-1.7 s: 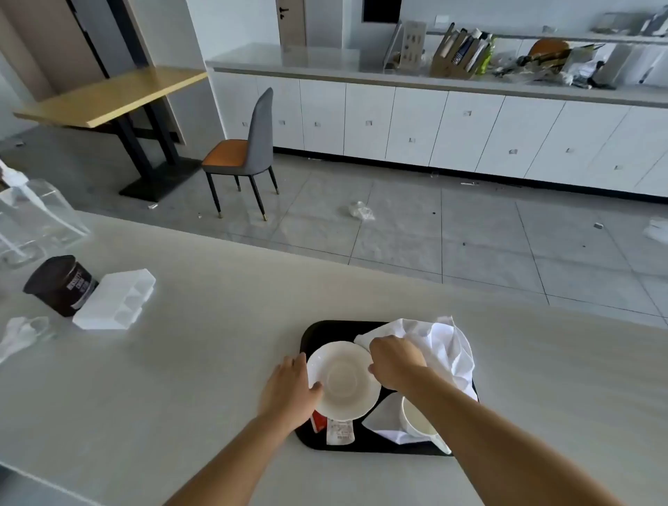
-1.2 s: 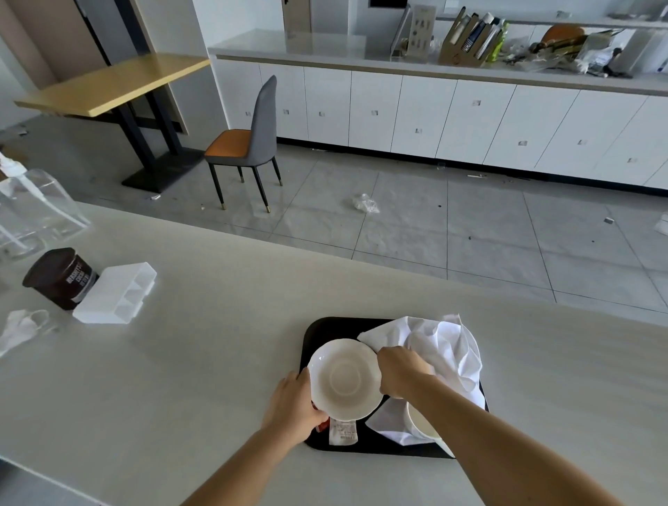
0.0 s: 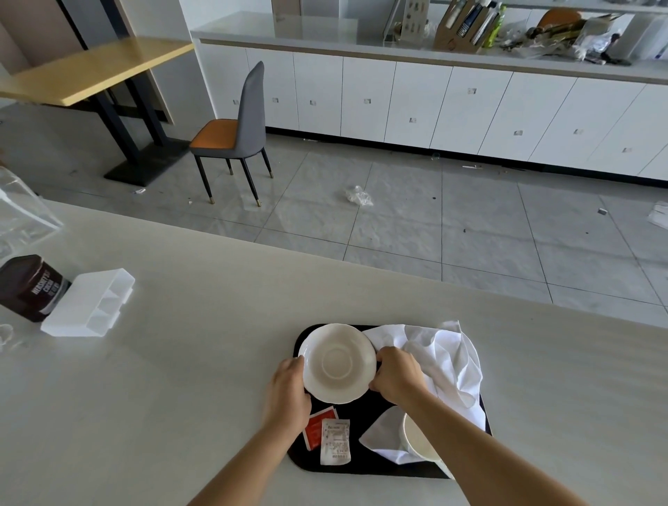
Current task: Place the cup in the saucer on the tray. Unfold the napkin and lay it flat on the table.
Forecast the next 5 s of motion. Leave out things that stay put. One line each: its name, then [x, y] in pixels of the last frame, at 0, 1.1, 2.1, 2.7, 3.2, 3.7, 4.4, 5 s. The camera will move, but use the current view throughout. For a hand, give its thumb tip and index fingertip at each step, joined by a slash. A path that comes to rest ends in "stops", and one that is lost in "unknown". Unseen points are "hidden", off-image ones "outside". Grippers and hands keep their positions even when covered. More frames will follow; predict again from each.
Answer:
white cup: [416, 438] [416, 438] [422, 426] [346, 360] [338, 351] stops
left hand: [298, 393]/[304, 363] [320, 407]/[321, 379] [323, 435]/[295, 400] [320, 437]/[290, 400] [318, 437]/[288, 401] [318, 437]/[288, 401] [309, 432]/[291, 396] [447, 424]/[428, 365]
right hand: [378, 385]/[379, 374] [421, 373]/[422, 367] [442, 461]/[457, 484] [358, 383]/[370, 402] [341, 375]/[354, 394] [325, 380]/[339, 392] [446, 388]/[452, 386] [442, 413]/[453, 363]

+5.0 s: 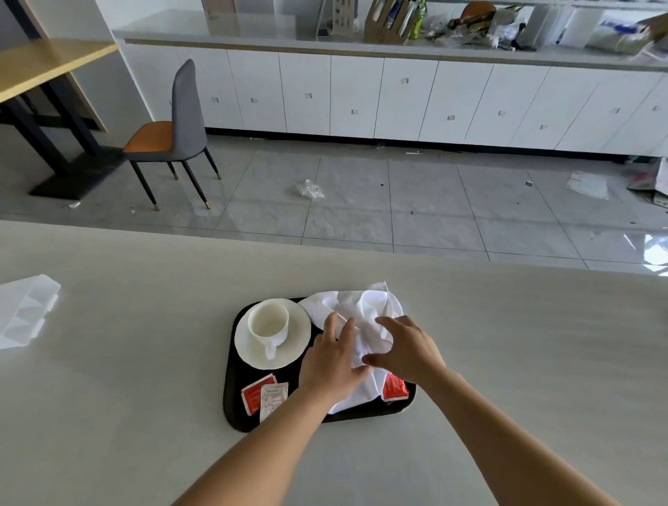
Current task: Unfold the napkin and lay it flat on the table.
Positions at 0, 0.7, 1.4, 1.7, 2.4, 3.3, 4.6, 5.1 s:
white cloth napkin: [363, 332] [365, 325] [519, 398] [527, 459] [519, 428] [527, 427] [540, 426] [542, 424]
left hand: [371, 368]/[353, 321] [333, 327]/[340, 320] [431, 376]/[436, 354] [440, 433]/[442, 404] [500, 477]/[470, 424] [443, 334]/[444, 337] [500, 441]/[479, 397] [499, 461]/[472, 409]
right hand: [366, 360]/[376, 317] [401, 315]/[395, 311] [612, 367]/[615, 374] outside [560, 427]/[558, 389] [638, 421]/[653, 435] [631, 465]/[634, 429] [612, 480]/[621, 435]

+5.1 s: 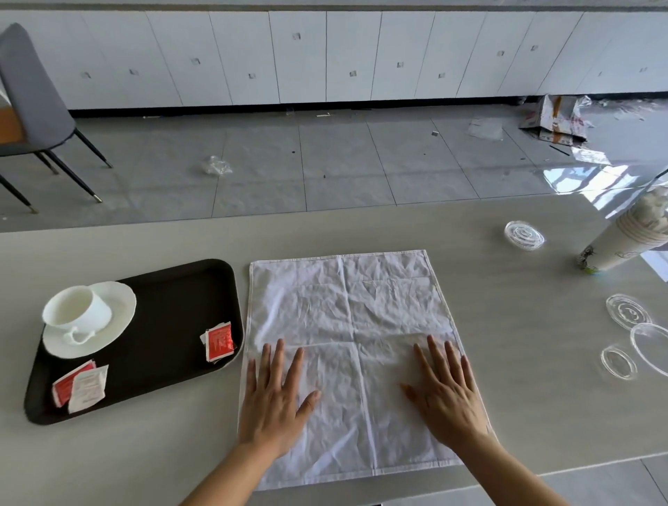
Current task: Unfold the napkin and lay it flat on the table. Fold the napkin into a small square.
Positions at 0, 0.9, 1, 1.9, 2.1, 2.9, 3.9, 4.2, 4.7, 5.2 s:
white cloth napkin: [355, 349] [354, 350] [355, 349] [361, 355] [360, 346] [353, 311] stops
left hand: [314, 390]/[295, 350] [254, 487]/[259, 472] [252, 470]/[256, 469] [257, 420]/[260, 400] [246, 379]/[248, 379] [256, 278]/[253, 287] [310, 344]/[294, 314] [310, 361]/[294, 330] [305, 403]/[287, 368] [268, 416]/[241, 411]
right hand: [406, 383]/[421, 343] [460, 456]/[461, 437] [462, 475]/[461, 443] [469, 382]/[473, 385] [461, 340]/[460, 341] [424, 261]/[425, 264] [370, 333]/[384, 299] [406, 352]/[418, 318] [416, 389]/[429, 350] [412, 388]/[427, 349]

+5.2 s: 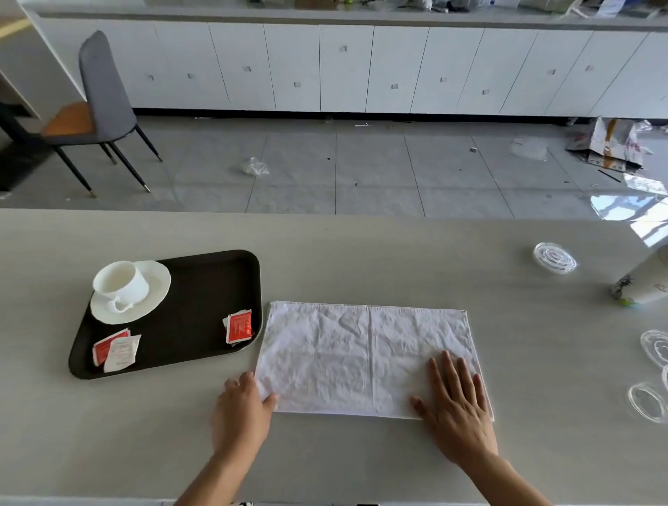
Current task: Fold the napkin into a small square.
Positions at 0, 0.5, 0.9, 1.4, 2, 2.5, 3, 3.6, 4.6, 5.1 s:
white cloth napkin: [372, 359] [372, 359] [385, 361] [399, 360] [427, 356] [428, 360] [425, 362] [425, 362] [408, 382] [402, 373]
left hand: [276, 403]/[252, 394] [266, 389]/[255, 398] [317, 358]/[313, 357] [391, 361]/[397, 358] [477, 395]/[485, 394] [482, 425]/[480, 418] [404, 367]/[385, 333] [400, 426]/[394, 396] [353, 381]/[360, 372] [349, 354]/[349, 340]
right hand: [418, 396]/[438, 360] [418, 395]/[437, 358] [412, 364]/[423, 352] [376, 308]/[378, 312] [456, 319]/[458, 325] [464, 333]/[468, 340] [436, 366]/[453, 334] [466, 396]/[475, 366] [465, 394]/[467, 383] [447, 354]/[454, 359]

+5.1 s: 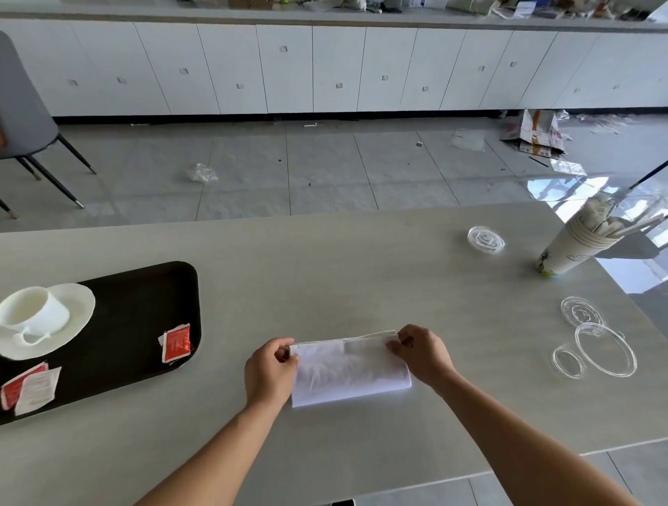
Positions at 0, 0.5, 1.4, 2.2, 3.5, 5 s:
white cloth napkin: [349, 368] [348, 364] [340, 364] [348, 361] [351, 355] [364, 352]
left hand: [294, 357]/[293, 343] [290, 350]/[284, 334] [321, 394]/[304, 353] [303, 377]/[305, 383] [311, 359]/[315, 353] [398, 434]/[387, 378]
right hand: [391, 343]/[399, 347] [392, 336]/[402, 338] [352, 364]/[374, 327] [332, 342]/[334, 322] [401, 354]/[406, 345] [389, 336]/[391, 333]

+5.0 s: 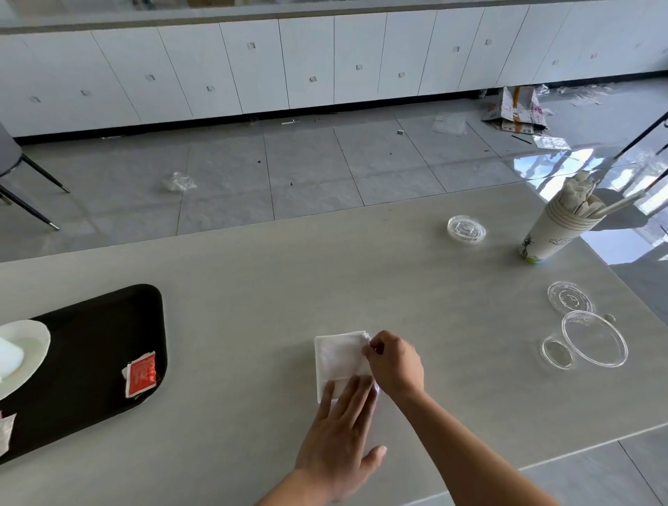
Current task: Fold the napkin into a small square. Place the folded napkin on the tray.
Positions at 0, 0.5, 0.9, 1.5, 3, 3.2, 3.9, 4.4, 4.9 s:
white cloth napkin: [343, 364] [344, 364] [348, 377] [337, 387] [91, 376] [78, 367] [103, 324] [113, 319] [115, 318]
left hand: [382, 451]/[369, 391] [359, 397]/[358, 367] [350, 418]/[345, 417] [337, 414]/[323, 408] [58, 408]/[58, 372] [46, 398]/[46, 362] [78, 348]/[78, 329] [94, 340]/[89, 322] [92, 353]/[102, 339]
right hand: [368, 344]/[371, 340] [370, 362]/[366, 344] [375, 388]/[379, 378] [371, 402]/[374, 407] [128, 394]/[128, 383] [112, 386]/[115, 373] [137, 336]/[141, 331] [146, 325]/[146, 320] [145, 332]/[142, 318]

